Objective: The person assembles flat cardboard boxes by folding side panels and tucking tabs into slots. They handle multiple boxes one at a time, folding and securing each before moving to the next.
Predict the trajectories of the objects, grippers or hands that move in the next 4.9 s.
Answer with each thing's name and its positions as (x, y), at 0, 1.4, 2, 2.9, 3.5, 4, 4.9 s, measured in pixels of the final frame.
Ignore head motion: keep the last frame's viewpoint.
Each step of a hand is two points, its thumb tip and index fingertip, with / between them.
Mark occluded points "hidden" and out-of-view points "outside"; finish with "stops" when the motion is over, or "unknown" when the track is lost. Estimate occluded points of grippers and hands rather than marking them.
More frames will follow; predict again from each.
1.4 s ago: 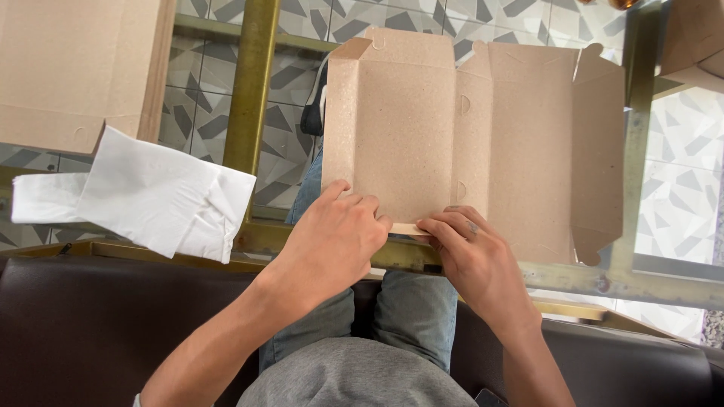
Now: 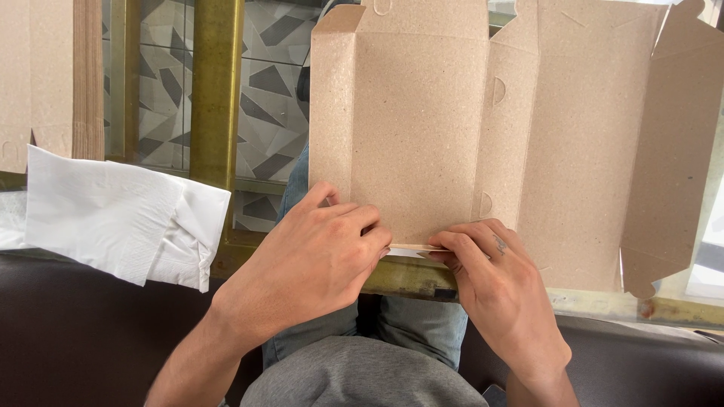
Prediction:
unfolded brown cardboard box: (503, 141) (502, 151) stops
left hand: (376, 240)/(358, 262) (360, 245)/(373, 259) (401, 284)/(423, 250) (457, 367)/(424, 261) (463, 360)/(421, 249) (469, 350)/(422, 240) (475, 367)/(416, 231)
right hand: (453, 246)/(433, 242) (444, 248)/(428, 229) (418, 279)/(425, 254) (423, 267)/(424, 240) (419, 266)/(421, 230) (417, 264)/(422, 226) (420, 277)/(426, 248)

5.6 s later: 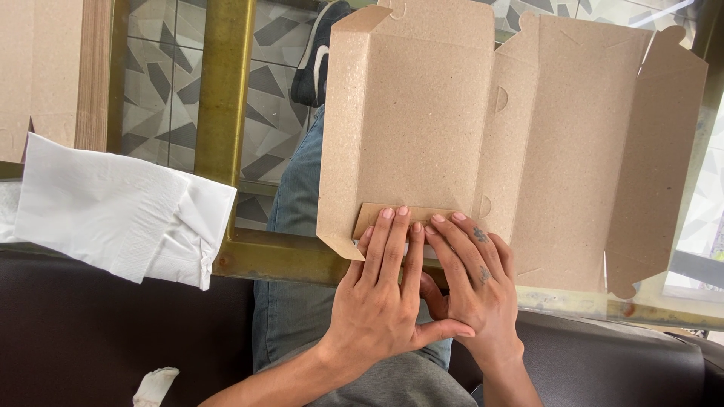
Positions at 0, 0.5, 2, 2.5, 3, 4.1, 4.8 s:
unfolded brown cardboard box: (503, 147) (503, 150) (502, 149) (505, 146) (509, 144) (507, 136) (508, 130)
left hand: (473, 338)/(415, 224) (475, 334)/(416, 225) (433, 214)/(422, 176) (438, 221)/(432, 160) (442, 212)/(457, 139) (441, 202)/(459, 137) (435, 200)/(462, 142)
right hand: (420, 260)/(428, 230) (421, 258)/(428, 230) (410, 257)/(430, 231) (413, 253)/(432, 227) (417, 259)/(430, 235) (398, 263)/(421, 229) (375, 275)/(406, 225)

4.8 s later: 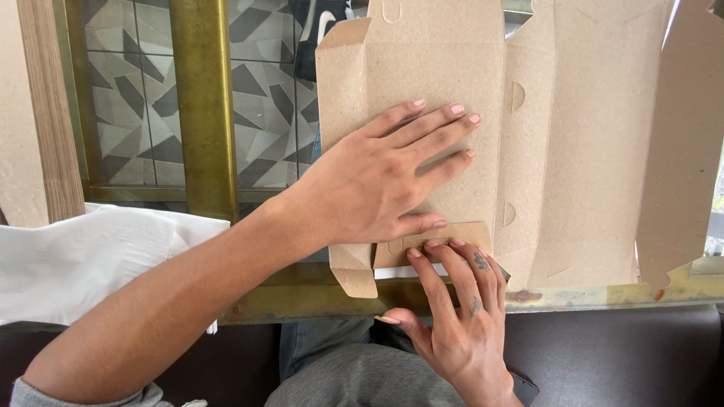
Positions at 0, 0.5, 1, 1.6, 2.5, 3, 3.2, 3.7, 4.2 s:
left hand: (442, 223)/(466, 156) (432, 232)/(466, 163) (423, 231)/(464, 164) (443, 235)/(463, 157) (440, 237)/(473, 169) (431, 239)/(459, 238) (417, 231)/(457, 234) stops
right hand: (387, 315)/(414, 253) (385, 313)/(417, 248) (356, 335)/(390, 270) (362, 331)/(395, 269) (432, 306)/(466, 256) (395, 323)/(436, 262) (346, 344)/(386, 267) (345, 326)/(388, 262) (379, 310)/(423, 255)

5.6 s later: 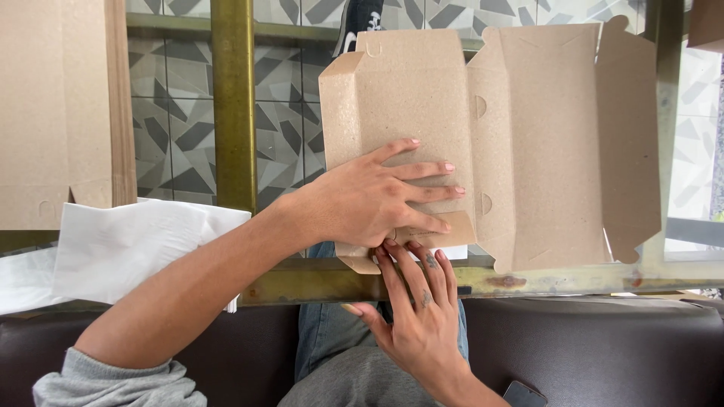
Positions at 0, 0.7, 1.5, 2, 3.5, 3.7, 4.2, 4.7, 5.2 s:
left hand: (406, 225)/(447, 231) (403, 225)/(440, 233) (406, 231)/(442, 232) (402, 223)/(441, 229) (410, 226)/(430, 225) stops
right hand: (351, 304)/(380, 251) (397, 294)/(430, 251) (362, 301)/(393, 249) (425, 280)/(451, 242) (392, 293)/(419, 252) (394, 291)/(418, 251) (379, 291)/(404, 248) (361, 304)/(385, 254) (358, 297)/(380, 253)

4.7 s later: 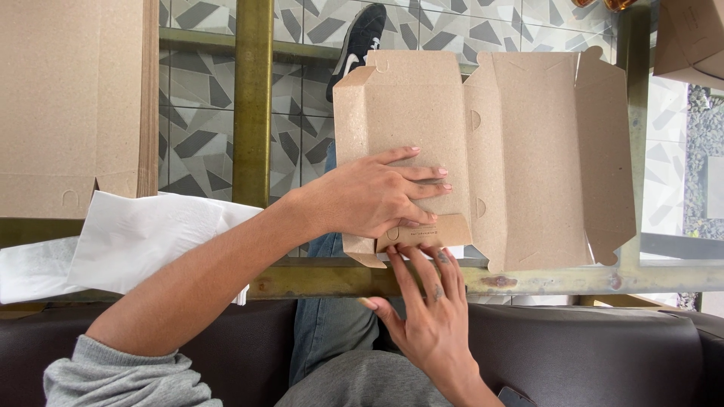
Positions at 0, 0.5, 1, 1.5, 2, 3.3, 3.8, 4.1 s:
right hand: (368, 298)/(391, 251) (366, 291)/(387, 250) (372, 293)/(396, 250) (391, 288)/(413, 249) (393, 285)/(413, 250) (430, 266)/(449, 241) (425, 270)/(443, 244) (425, 267)/(440, 244)

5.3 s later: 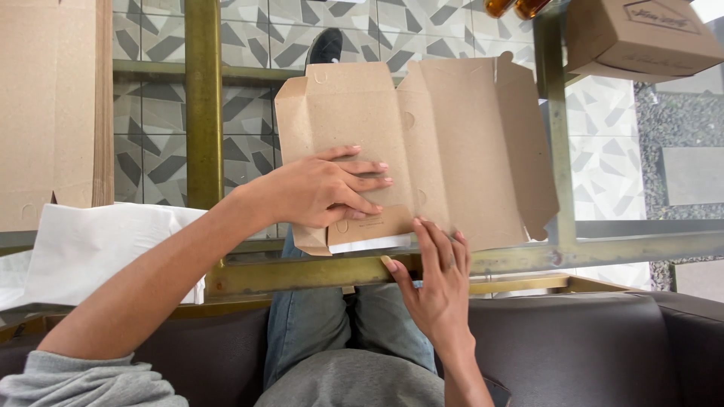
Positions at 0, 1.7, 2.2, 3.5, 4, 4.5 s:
unfolded brown cardboard box: (417, 155) (422, 166) (419, 165) (427, 167) stops
white square paper napkin: (104, 244) (104, 244) (104, 244) (183, 305) (189, 265) (177, 285)
left hand: (359, 213)/(380, 216) outside/(67, 42) (225, 196)/(188, 194) (158, 313)/(150, 317) (140, 272)/(133, 270) (268, 285)/(254, 268)

